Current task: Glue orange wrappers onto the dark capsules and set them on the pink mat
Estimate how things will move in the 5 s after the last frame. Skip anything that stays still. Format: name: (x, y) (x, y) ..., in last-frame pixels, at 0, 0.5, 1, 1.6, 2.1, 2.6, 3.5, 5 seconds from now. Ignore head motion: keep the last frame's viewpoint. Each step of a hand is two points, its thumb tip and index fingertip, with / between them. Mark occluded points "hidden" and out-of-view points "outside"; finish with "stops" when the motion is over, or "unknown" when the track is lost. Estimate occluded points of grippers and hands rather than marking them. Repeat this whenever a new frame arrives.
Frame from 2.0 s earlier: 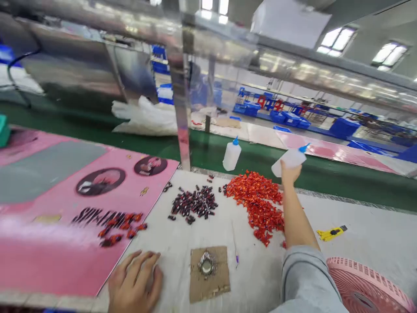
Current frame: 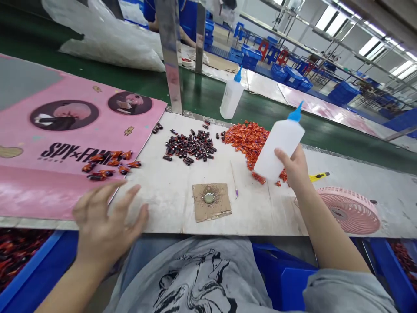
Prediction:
large white glue bottle with blue nozzle: (279, 148) (288, 131) (295, 117) (290, 120) stops
thin wooden applicator stick with purple end: (235, 181) (235, 181) (235, 181) (232, 180) (230, 180) (226, 179) (230, 176) (233, 183)
dark capsule: hidden hidden hidden hidden hidden hidden (194, 199) (202, 203)

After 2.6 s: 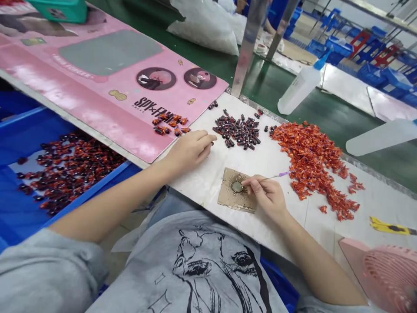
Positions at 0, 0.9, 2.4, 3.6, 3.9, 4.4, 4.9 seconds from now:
thin wooden applicator stick with purple end: (266, 178) (271, 177) (274, 185) (269, 178) (270, 182) (268, 183) (319, 178)
dark capsule: hidden (226, 184) (231, 192) stops
left hand: (209, 144)/(216, 142) (230, 183)/(226, 178) (233, 193)/(233, 187) stops
right hand: (250, 178)/(244, 195) (253, 177)/(243, 188) (250, 184)/(237, 197) (247, 179)/(241, 192) (250, 181)/(239, 196) (248, 181)/(237, 195) (295, 171)/(285, 175)

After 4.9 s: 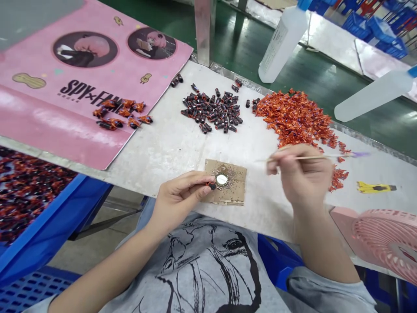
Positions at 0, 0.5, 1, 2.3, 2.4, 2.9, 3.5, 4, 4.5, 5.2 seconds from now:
thin wooden applicator stick with purple end: (313, 157) (248, 171) (259, 179) (300, 156) (291, 156) (306, 159) (286, 154) (327, 171) (303, 179) (313, 197)
dark capsule: (212, 185) (209, 183) (210, 184) (205, 187) (205, 183) (234, 163) (253, 161) (272, 168) (273, 167) (280, 161)
left hand: (211, 187)/(215, 180) (209, 185)/(210, 179) (212, 186)/(214, 180) (209, 189)/(210, 182) (209, 184)/(210, 179) (246, 161)/(241, 155) (259, 162)/(255, 158) (283, 172)/(276, 166) (283, 168)/(275, 156) (285, 164)/(290, 159)
right hand: (282, 152)/(271, 159) (226, 172)/(224, 182) (222, 183)/(219, 186) (284, 156)/(289, 156) (282, 158)/(282, 158) (304, 146)/(296, 147) (280, 141)/(276, 148) (285, 160)/(282, 173) (278, 166)/(275, 155) (285, 172)/(284, 162)

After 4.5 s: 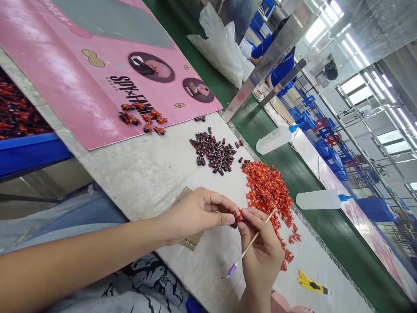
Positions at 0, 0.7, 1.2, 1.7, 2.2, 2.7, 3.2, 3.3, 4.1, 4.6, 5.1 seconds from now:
thin wooden applicator stick with purple end: (251, 243) (252, 263) (242, 255) (241, 250) (239, 248) (247, 263) (248, 241) (244, 251) (223, 222) (219, 221) (219, 218)
dark capsule: (235, 223) (241, 221) (237, 226) (234, 223) (229, 222) (240, 232) (199, 190) (191, 181) (152, 140) stops
orange wrapper piece: (239, 217) (245, 222) (241, 226) (237, 224) (234, 224) (245, 233) (204, 190) (195, 181) (155, 138) stops
left hand: (241, 227)/(240, 214) (243, 225)/(248, 223) (238, 223)/(244, 220) (233, 217)/(238, 225) (248, 216)/(227, 226) (255, 227)/(234, 231) (206, 169)/(202, 175) (172, 132)/(168, 138) (190, 145)/(195, 147) (185, 171)/(194, 175) (191, 187)/(187, 173)
right hand: (238, 222)/(240, 213) (241, 231)/(243, 222) (233, 230)/(236, 226) (232, 227)/(233, 224) (229, 227)/(237, 215) (237, 229)/(241, 247) (236, 222)/(238, 209) (242, 220)/(235, 207) (210, 207)/(208, 213) (204, 208)/(199, 223) (202, 206)/(196, 221)

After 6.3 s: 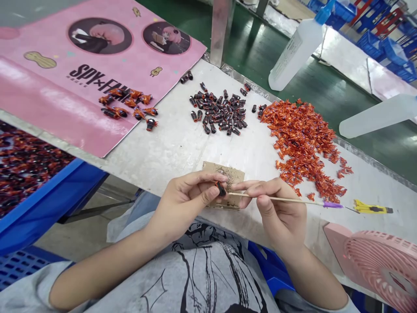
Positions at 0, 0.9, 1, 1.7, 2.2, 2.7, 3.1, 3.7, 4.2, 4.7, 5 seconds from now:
thin wooden applicator stick with purple end: (283, 200) (286, 215) (286, 214) (272, 196) (271, 196) (271, 193) (256, 185) (262, 194) (265, 200) (279, 194) (348, 182)
dark capsule: (222, 190) (225, 191) (225, 191) (220, 194) (220, 194) (212, 182) (196, 170) (214, 191) (215, 195) (214, 195) (210, 194)
left hand: (227, 188)/(225, 180) (231, 191)/(228, 182) (230, 190)/(227, 181) (224, 195)/(225, 183) (224, 193)/(225, 185) (217, 181)/(215, 173) (203, 168)/(197, 160) (218, 191)/(223, 183) (217, 192)/(224, 186) (220, 196)/(222, 188) (219, 195)/(214, 187)
right hand: (260, 194)/(250, 201) (247, 204)/(239, 213) (248, 203)/(241, 212) (250, 194)/(241, 195) (248, 192)/(239, 195) (246, 186)/(236, 191) (233, 179)/(227, 185) (240, 190)/(233, 195) (241, 194)/(231, 198) (260, 188)/(250, 190) (340, 151)/(316, 159)

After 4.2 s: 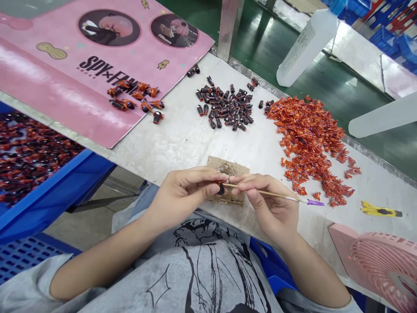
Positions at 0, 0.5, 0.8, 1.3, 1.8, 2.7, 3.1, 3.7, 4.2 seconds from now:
thin wooden applicator stick with purple end: (274, 195) (288, 189) (361, 180) (293, 165) (269, 204) (278, 224) (260, 216) (258, 218) (266, 201)
dark capsule: (221, 189) (220, 189) (216, 188) (228, 189) (228, 198) (240, 193) (235, 191) (236, 199) (240, 187)
orange wrapper piece: hidden hidden hidden hidden (254, 195) (265, 192) (243, 187) (239, 198) (244, 187)
left hand: (223, 186)/(230, 180) (226, 190)/(229, 182) (225, 188)/(220, 180) (232, 187)/(229, 184) (230, 192)/(240, 189) (241, 189)/(244, 183) (242, 191)/(241, 183) (233, 193)/(237, 200) (239, 186)/(240, 181)
right hand: (248, 189)/(238, 192) (268, 182)/(258, 184) (353, 147)/(327, 156) (283, 165)/(279, 163) (244, 198)/(246, 190) (257, 199)/(262, 181) (239, 200)/(237, 184) (241, 198)/(229, 195) (245, 190)/(236, 185)

